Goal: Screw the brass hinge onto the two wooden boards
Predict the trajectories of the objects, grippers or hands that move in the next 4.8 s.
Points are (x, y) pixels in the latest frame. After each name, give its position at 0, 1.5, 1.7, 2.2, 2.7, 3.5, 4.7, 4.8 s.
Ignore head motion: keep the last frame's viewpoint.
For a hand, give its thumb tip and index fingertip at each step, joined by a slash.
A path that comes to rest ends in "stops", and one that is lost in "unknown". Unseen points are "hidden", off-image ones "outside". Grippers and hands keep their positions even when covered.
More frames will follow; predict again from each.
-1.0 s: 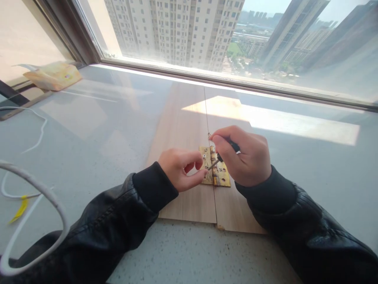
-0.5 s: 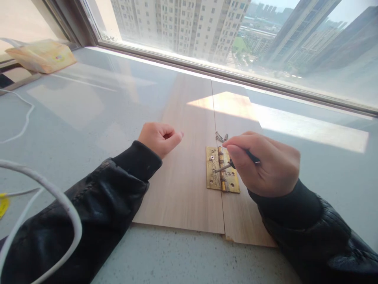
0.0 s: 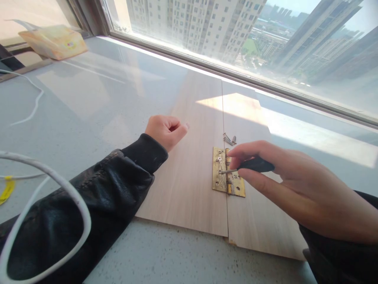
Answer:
black-handled screwdriver: (248, 166) (281, 132) (271, 143) (253, 146) (277, 148) (243, 181) (236, 182) (235, 182)
small silver screw: (234, 140) (234, 140) (234, 140) (235, 141) (250, 150) (222, 187) (218, 183) (217, 182)
right hand: (243, 171)/(233, 165) (273, 136)/(269, 126) (262, 131)/(262, 140) (237, 143)/(236, 138) (256, 147)/(251, 152) (225, 188)/(225, 192) (217, 181)/(234, 190) (217, 180)/(235, 189)

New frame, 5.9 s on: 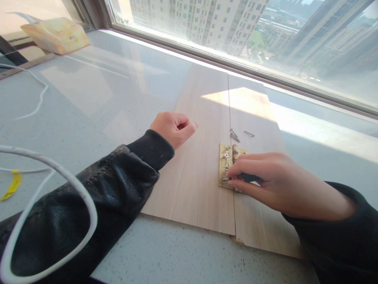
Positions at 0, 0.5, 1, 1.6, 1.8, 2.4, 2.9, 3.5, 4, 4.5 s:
black-handled screwdriver: (249, 177) (246, 174) (248, 177) (247, 177) (249, 176) (249, 182) (245, 177) (285, 164) (270, 170) (267, 177)
right hand: (232, 181)/(231, 185) (228, 176)/(231, 180) (229, 180)/(231, 183) (229, 178)/(233, 183) (230, 183)/(229, 181) (231, 183)/(227, 184) (230, 179)/(231, 184) (319, 149)/(314, 172) (296, 166)/(296, 179) (280, 179)/(255, 169)

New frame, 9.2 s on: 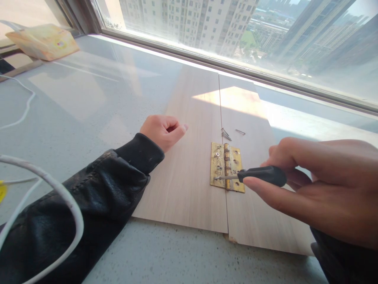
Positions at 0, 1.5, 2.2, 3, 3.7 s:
black-handled screwdriver: hidden (247, 167) (252, 176) (250, 172) hidden

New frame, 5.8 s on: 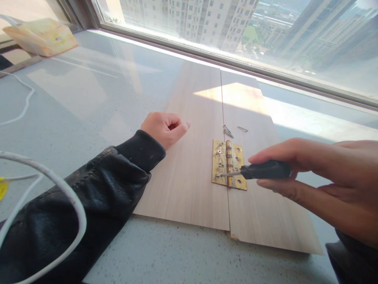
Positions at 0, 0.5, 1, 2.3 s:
black-handled screwdriver: (255, 171) (255, 173) (250, 165) (250, 167)
right hand: (264, 180)/(253, 166) (243, 172)/(277, 184) (249, 171)/(249, 165) (240, 162)/(240, 156)

